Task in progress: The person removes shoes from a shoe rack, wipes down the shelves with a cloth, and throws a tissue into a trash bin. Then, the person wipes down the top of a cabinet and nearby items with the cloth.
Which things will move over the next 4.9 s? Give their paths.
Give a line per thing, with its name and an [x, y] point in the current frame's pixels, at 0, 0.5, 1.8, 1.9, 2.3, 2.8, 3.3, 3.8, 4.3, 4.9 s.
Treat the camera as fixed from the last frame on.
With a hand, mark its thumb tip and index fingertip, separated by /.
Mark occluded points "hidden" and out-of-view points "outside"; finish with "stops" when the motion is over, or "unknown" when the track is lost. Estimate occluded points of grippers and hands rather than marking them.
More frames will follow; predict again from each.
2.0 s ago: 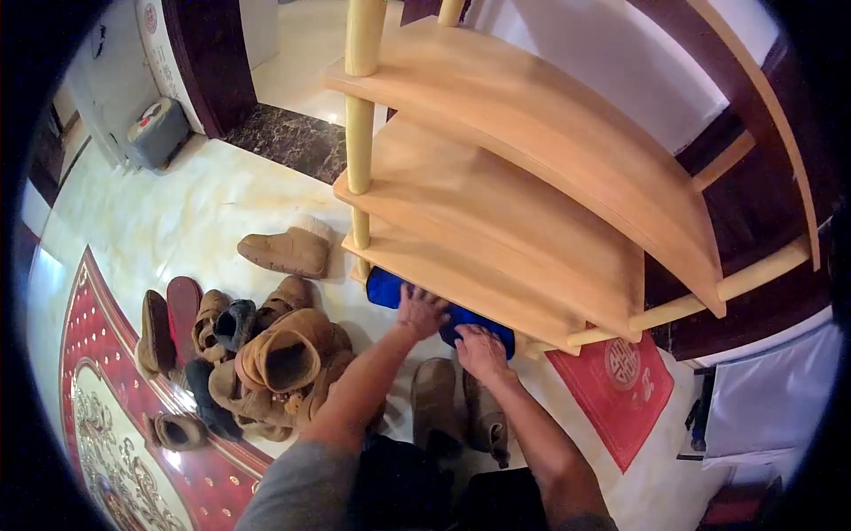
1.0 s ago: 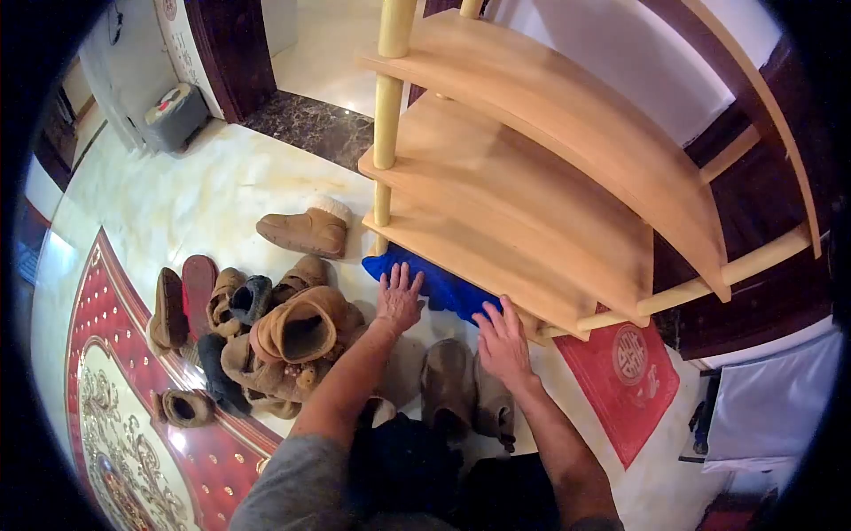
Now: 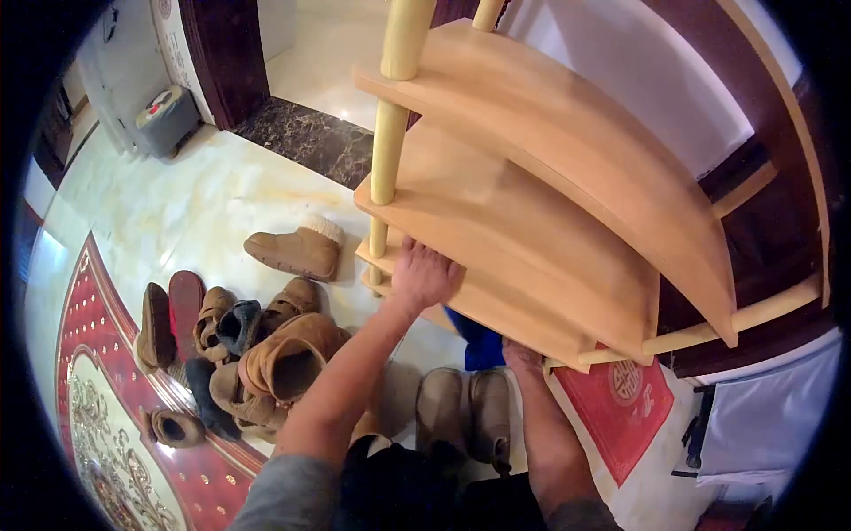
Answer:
blue and grey cloth: [479, 342] [397, 293] [545, 389] [551, 413] [560, 413] [521, 331] [513, 331] [497, 313] [506, 360] [476, 303]
left hand: [457, 265]/[453, 241] [453, 264]/[445, 253] [522, 371]/[539, 320] [522, 372]/[539, 320] [557, 411]/[550, 373] [458, 311]/[455, 267] [451, 310]/[459, 276] [471, 308]/[460, 276] [468, 313]/[466, 298] [459, 280]/[444, 246]
right hand: [500, 329]/[517, 315] [428, 281]/[438, 260] [547, 386]/[552, 367] [549, 406]/[550, 390] [593, 393]/[587, 375] [534, 328]/[551, 301] [531, 323]/[541, 297] [512, 316]/[528, 303] [544, 363]/[555, 347] [487, 311]/[498, 286]

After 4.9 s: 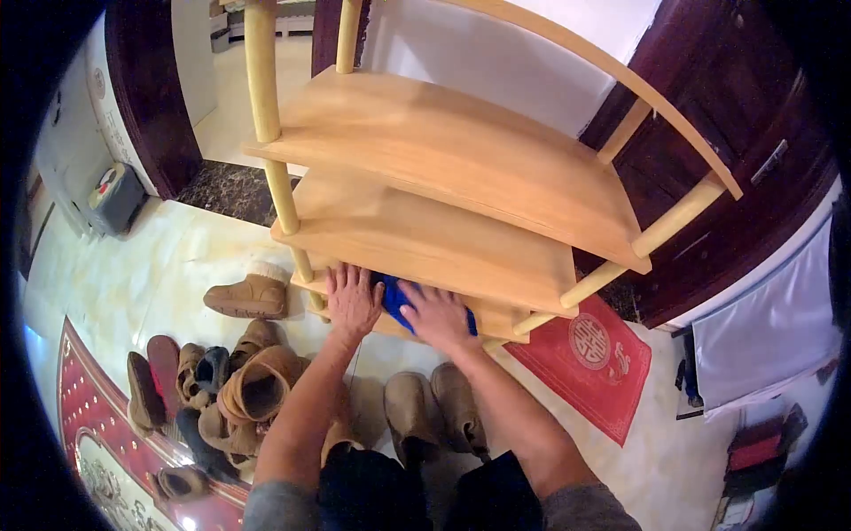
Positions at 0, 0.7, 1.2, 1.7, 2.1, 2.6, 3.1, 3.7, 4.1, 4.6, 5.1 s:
blue and grey cloth: [402, 303] [416, 300] [421, 320] [409, 340] [383, 349] [328, 311] [468, 340] [347, 312] [464, 345] [443, 371] [530, 365]
left hand: [380, 286]/[362, 260] [361, 274]/[346, 256] [410, 369]/[405, 335] [404, 358]/[404, 348] [384, 336]/[390, 329] [372, 310]/[366, 292] [461, 339]/[465, 329] [345, 317]/[340, 307] [426, 359]/[436, 333] [431, 369]/[427, 362] [500, 372]/[499, 359]
right hand: [411, 307]/[418, 283] [393, 256]/[403, 238] [457, 349]/[451, 336] [419, 358]/[420, 334] [393, 350]/[394, 319] [396, 355]/[398, 321] [458, 355]/[473, 324] [365, 342]/[357, 311] [457, 345]/[465, 317] [455, 380]/[448, 367] [558, 350]/[539, 345]

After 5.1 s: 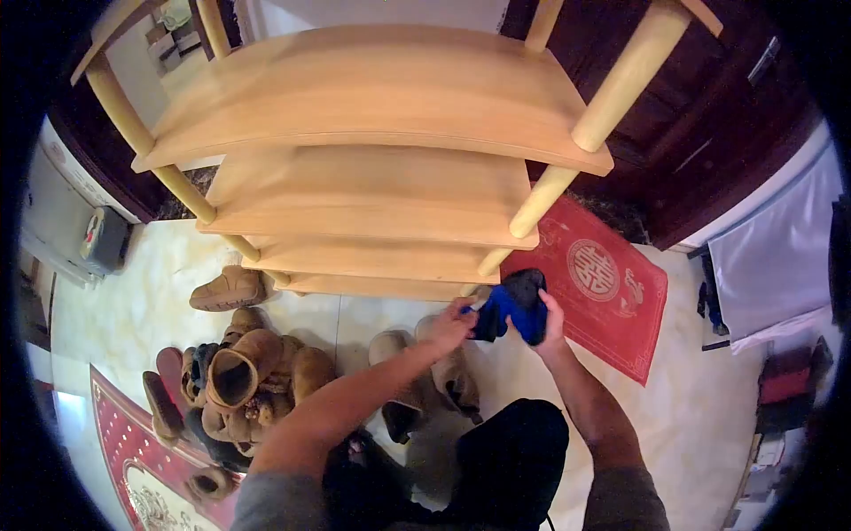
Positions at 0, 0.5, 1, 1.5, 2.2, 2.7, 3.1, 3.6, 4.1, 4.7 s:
blue and grey cloth: [511, 308] [486, 313] [491, 320] [497, 329] [501, 333] [411, 191] [397, 198] [440, 230] [649, 137] [801, 140]
left hand: [476, 320]/[475, 305] [453, 331]/[454, 317] [433, 290]/[435, 266] [429, 294]/[430, 291] [407, 288]/[405, 272] [312, 240]/[293, 217] [375, 263]/[358, 215] [396, 247]/[386, 212] [453, 114]/[443, 69] [459, 107]/[428, 56]
right hand: [540, 288]/[518, 284] [492, 294]/[494, 294] [483, 226]/[486, 205] [496, 307]/[491, 300] [504, 319]/[513, 290] [334, 222]/[347, 188] [377, 156]/[393, 134] [420, 236]/[432, 214] [666, 83]/[642, 76] unknown

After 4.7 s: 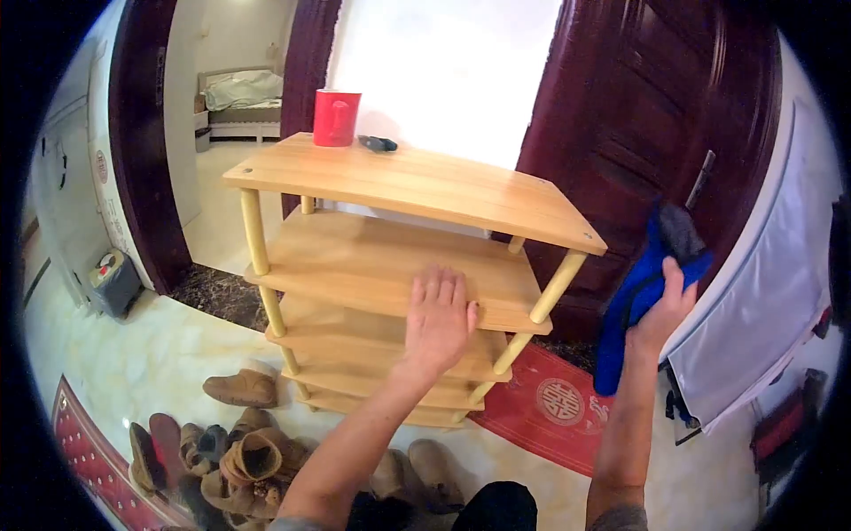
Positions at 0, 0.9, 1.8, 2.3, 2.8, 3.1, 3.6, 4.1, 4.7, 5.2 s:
blue and grey cloth: [644, 289] [194, 299] [267, 266] [272, 348] [325, 411] [361, 421] [382, 344] [419, 352] [340, 381] [404, 382]
left hand: [472, 305]/[458, 275] [177, 311]/[179, 261] [272, 292]/[258, 258] [280, 360]/[253, 331] [301, 399]/[312, 388] [333, 385]/[336, 377] [376, 339]/[361, 312] [422, 367]/[413, 345] [328, 395]/[312, 378] [393, 422]/[371, 387]
right hand: [661, 257]/[659, 250] [322, 245]/[326, 226] [333, 203]/[336, 177] [345, 354]/[340, 330] [370, 390]/[369, 360] [399, 399]/[396, 389] [401, 340]/[408, 317] [436, 385]/[439, 350] [365, 393]/[362, 370] [396, 374]/[425, 338]

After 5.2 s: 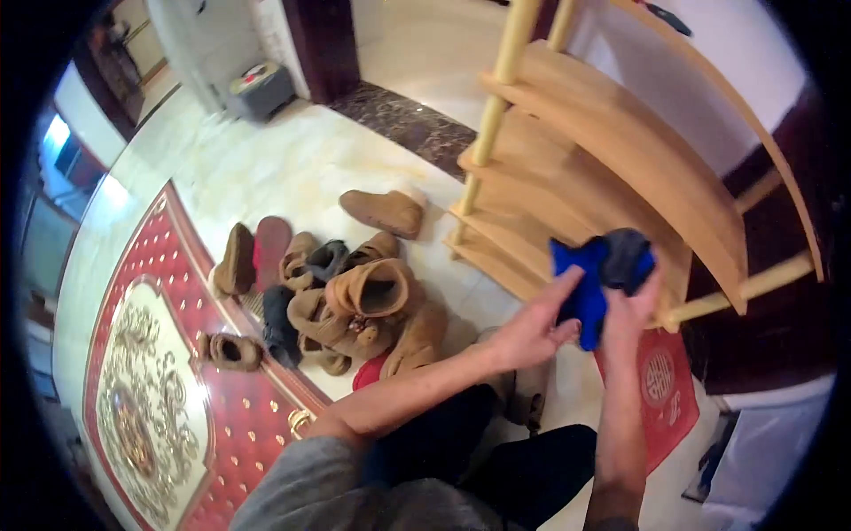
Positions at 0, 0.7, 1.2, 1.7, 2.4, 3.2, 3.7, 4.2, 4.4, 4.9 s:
blue and grey cloth: [598, 279] [601, 242] stops
tan suede boot: [374, 289] [402, 281] [384, 312] [331, 275] [326, 215] stops
brown plush slipper with dotted bear: [319, 319] [311, 307] [307, 309] [218, 291] [276, 291] [266, 292] stops
brown plush slipper with bear: [230, 350] [230, 350] [230, 350] [230, 350] [230, 350] [208, 314] [311, 291] stops
beige ankle boot: [495, 365] [495, 365] [488, 355] [426, 301] [357, 262] [368, 259] stops
beige ankle boot: [528, 394] [533, 371] [529, 361] [471, 303] [371, 316] [381, 314] stops
brown boot with white fur cuff: [234, 262] [234, 262] [234, 262] [234, 262] [234, 262] [234, 262] [234, 262] [234, 262] [235, 258] [239, 239]
left hand: [572, 319]/[571, 268] [371, 271]/[363, 267] [356, 333]/[341, 307] [276, 303]/[268, 282] [256, 309]/[250, 303] [205, 311]/[205, 317] [226, 290]/[231, 293] [230, 277]/[236, 285] [238, 271]/[235, 278] [253, 249]/[227, 243]
right hand: [604, 267]/[646, 244] [508, 407]/[525, 388] [508, 384]/[513, 384] [452, 315]/[459, 314] [372, 288]/[385, 267] [395, 294]/[392, 282] [318, 297]/[304, 279] [479, 317]/[472, 302] [480, 319]/[473, 302] [473, 322]/[466, 308]

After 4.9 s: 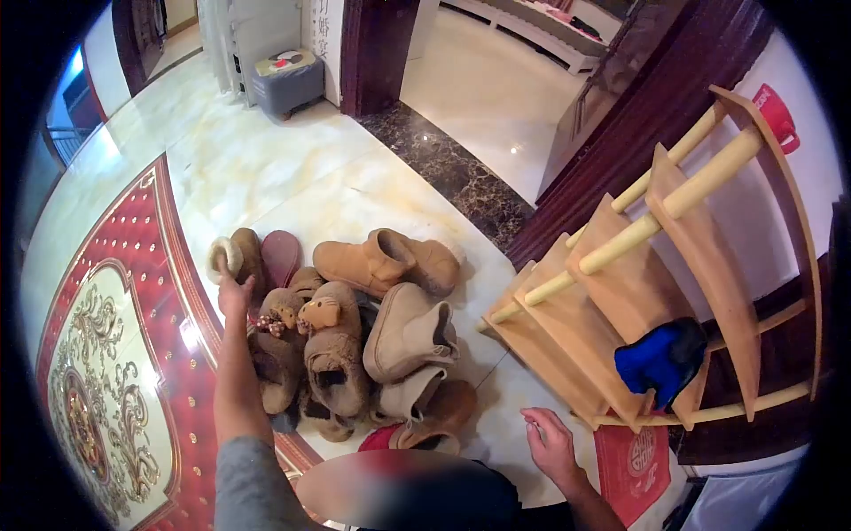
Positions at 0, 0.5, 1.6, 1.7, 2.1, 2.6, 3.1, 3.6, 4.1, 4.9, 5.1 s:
blue and grey cloth: [661, 360] [661, 360] [567, 444] [577, 424] [533, 386] [635, 424] [601, 412] [570, 430] outside hidden hidden
brown boot with white fur cuff: [235, 262] [263, 253] [367, 295] stops
left hand: [251, 278]/[220, 263] [238, 279]/[230, 266] [448, 392]/[456, 379] [476, 420]/[485, 410] [506, 396]/[503, 387] [655, 452]/[636, 394] [620, 459]/[596, 401] [579, 468]/[566, 429] outside unknown
right hand: [531, 427]/[526, 413] [575, 431]/[573, 421] [583, 432]/[592, 417] [586, 421]/[601, 413] [551, 399]/[557, 377] [665, 411]/[655, 384] [638, 363]/[618, 365] [613, 404]/[601, 391] [713, 502]/[675, 462] unknown

